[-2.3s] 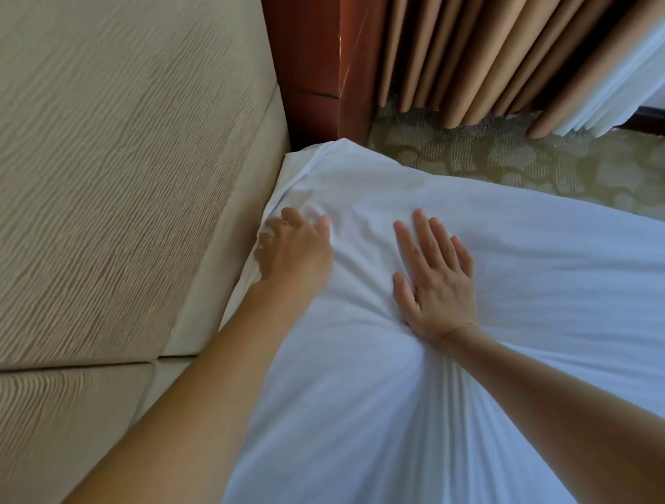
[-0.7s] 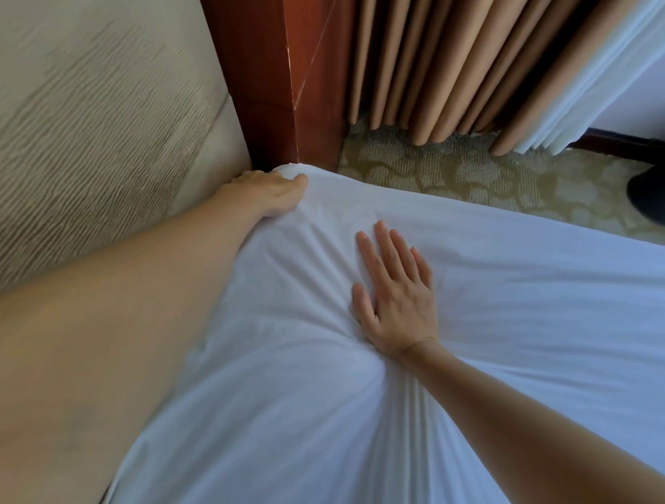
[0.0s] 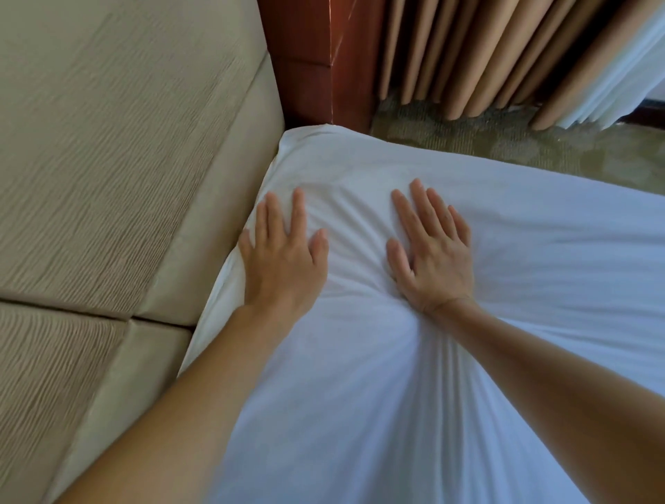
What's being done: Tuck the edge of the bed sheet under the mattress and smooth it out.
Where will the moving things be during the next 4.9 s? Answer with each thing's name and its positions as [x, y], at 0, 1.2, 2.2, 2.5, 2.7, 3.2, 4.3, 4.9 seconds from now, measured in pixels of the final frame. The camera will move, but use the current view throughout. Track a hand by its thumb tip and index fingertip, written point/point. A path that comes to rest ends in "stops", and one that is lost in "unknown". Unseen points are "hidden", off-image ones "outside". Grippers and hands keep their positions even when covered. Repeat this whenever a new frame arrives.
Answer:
white bed sheet: [405, 343] [379, 456] outside [501, 358] [501, 358] [501, 358] [501, 358] outside
left hand: [322, 226]/[295, 188] [247, 308]/[226, 291] [244, 478]/[227, 412] outside outside unknown
right hand: [391, 236]/[400, 193] [350, 375]/[347, 287] [347, 421]/[352, 357] outside outside unknown

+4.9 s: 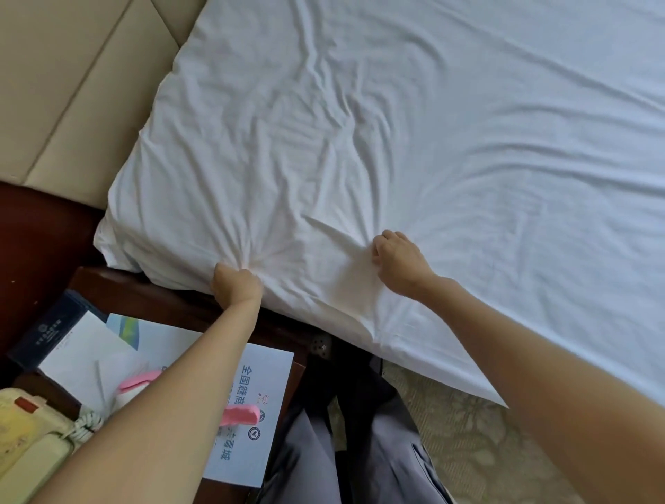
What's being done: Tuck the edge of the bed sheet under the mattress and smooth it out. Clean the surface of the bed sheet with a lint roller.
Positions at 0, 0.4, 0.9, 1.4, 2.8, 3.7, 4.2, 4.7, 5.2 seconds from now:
white bed sheet: [416, 166] [407, 162] [378, 159] [353, 169] [509, 173] stops
pink lint roller: [229, 415] [229, 415] [229, 415] [229, 415] [229, 415] [237, 394] [244, 375] [271, 263] [551, 260]
left hand: [234, 276]/[233, 275] [219, 274]/[225, 276] [201, 265]/[210, 271] [192, 257]/[199, 270] [160, 301]/[173, 305] [78, 352]/[139, 360] [104, 366]/[136, 368] [152, 312]/[157, 322] [498, 269]/[509, 279]
right hand: [381, 254]/[379, 253] [383, 259]/[377, 254] [312, 251]/[334, 236] [303, 241]/[304, 244] [238, 332]/[247, 330] [230, 422]/[223, 407] [238, 424]/[242, 419] [275, 351]/[267, 361] [630, 387]/[649, 370]

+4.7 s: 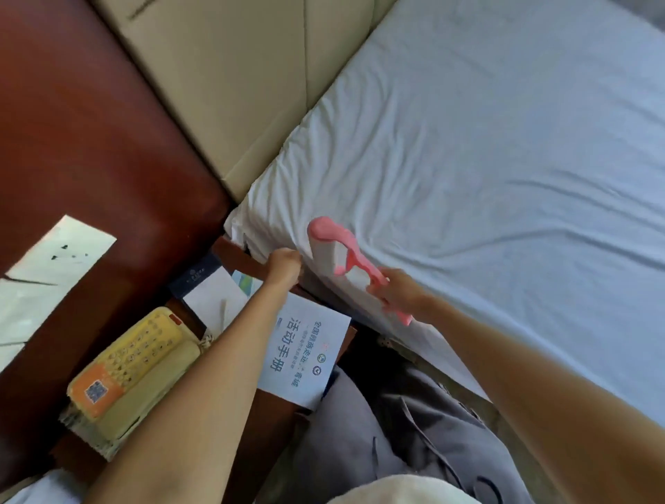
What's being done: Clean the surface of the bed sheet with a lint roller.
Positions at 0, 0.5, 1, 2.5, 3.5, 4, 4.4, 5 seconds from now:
pink lint roller: [343, 255] [562, 280] [661, 280] [658, 208] [652, 328] outside outside outside
left hand: [298, 258]/[305, 261] [501, 251]/[505, 258] [617, 276]/[620, 282] [607, 237]/[605, 238] [609, 326]/[597, 320] [625, 308]/[614, 305] outside/[659, 276] [664, 281]/[659, 276]
right hand: [371, 287]/[369, 288] [562, 320]/[574, 315] outside outside outside outside outside outside

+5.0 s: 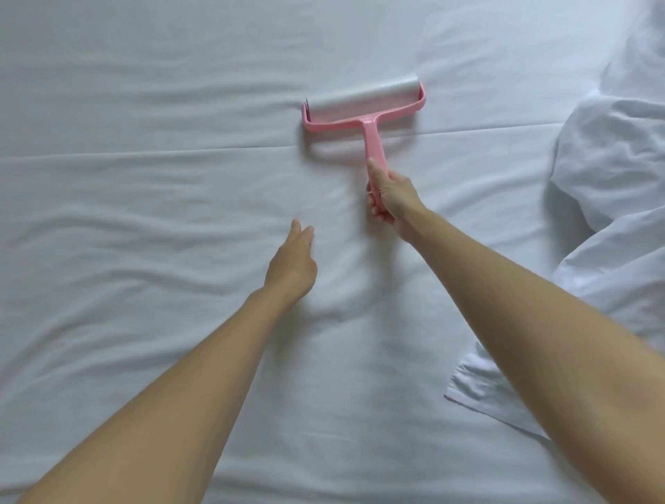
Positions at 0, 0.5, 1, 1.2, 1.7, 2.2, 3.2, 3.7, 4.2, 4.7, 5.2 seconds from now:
pink lint roller: [367, 115] [384, 209] [401, 332] [408, 389] [425, 482] [344, 357] [345, 433] [321, 342] [339, 423] outside [489, 365]
left hand: [297, 249]/[310, 232] [307, 297]/[316, 257] [334, 378]/[343, 342] [381, 418]/[386, 407] outside [354, 399]/[361, 375] [348, 478]/[350, 503] [321, 385]/[326, 401] [345, 477]/[347, 478] outside [471, 405]/[494, 418]
right hand: [368, 159]/[371, 185] [383, 257]/[385, 287] [398, 377]/[399, 417] [407, 437]/[404, 478] outside [363, 408]/[358, 435] [356, 499]/outside [329, 396]/[326, 422] [346, 492]/outside outside [491, 415]/[487, 442]

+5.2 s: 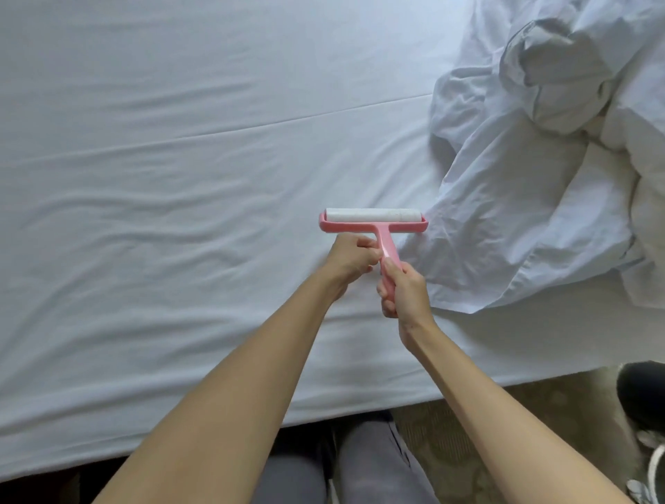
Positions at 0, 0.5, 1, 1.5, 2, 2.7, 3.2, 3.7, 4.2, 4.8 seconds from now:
pink lint roller: [377, 224] [369, 157] [346, 76] [328, 11] [341, 68] [373, 167] [394, 184] [376, 91] [369, 53] [389, 169]
left hand: [375, 259]/[385, 257] [374, 181]/[374, 181] [341, 106]/[349, 104] [328, 53]/[333, 50] [339, 102]/[349, 105] [377, 189]/[387, 189] [399, 221]/[411, 209] [376, 128]/[390, 121] [365, 95]/[381, 87] [385, 224]/[396, 212]
right hand: [385, 259]/[382, 270] [376, 187]/[377, 196] [352, 108]/[351, 118] [332, 48]/[328, 61] [346, 104]/[345, 120] [381, 207]/[381, 225] [406, 218]/[402, 230] [384, 126]/[378, 137] [374, 94]/[369, 103] [397, 211]/[392, 225]

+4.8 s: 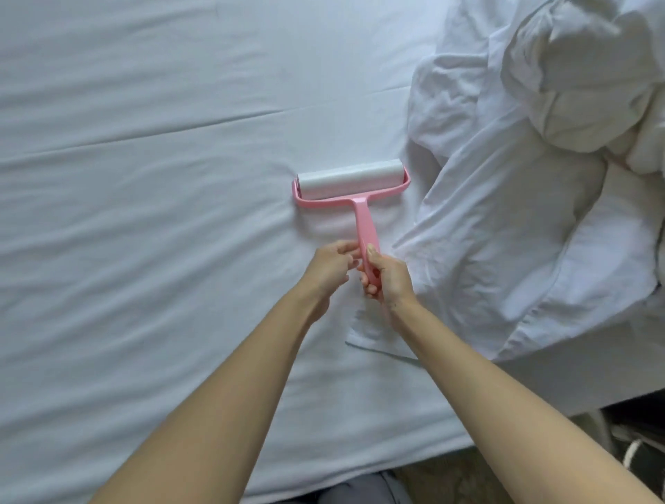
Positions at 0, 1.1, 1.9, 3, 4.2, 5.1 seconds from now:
pink lint roller: [354, 192] [387, 236] [418, 309] [289, 239] [377, 410] [318, 184]
crumpled white duvet: [540, 171] [529, 163] [533, 179] stops
left hand: [351, 265]/[366, 246] [500, 351]/[513, 342] [442, 351]/[455, 361] [308, 284]/[316, 285] [391, 439]/[408, 456] [311, 230]/[328, 235]
right hand: [366, 245]/[360, 266] [405, 267]/[406, 293] [439, 347]/[441, 378] [316, 292]/[311, 315] [411, 459]/[406, 498] [333, 235]/[321, 253]

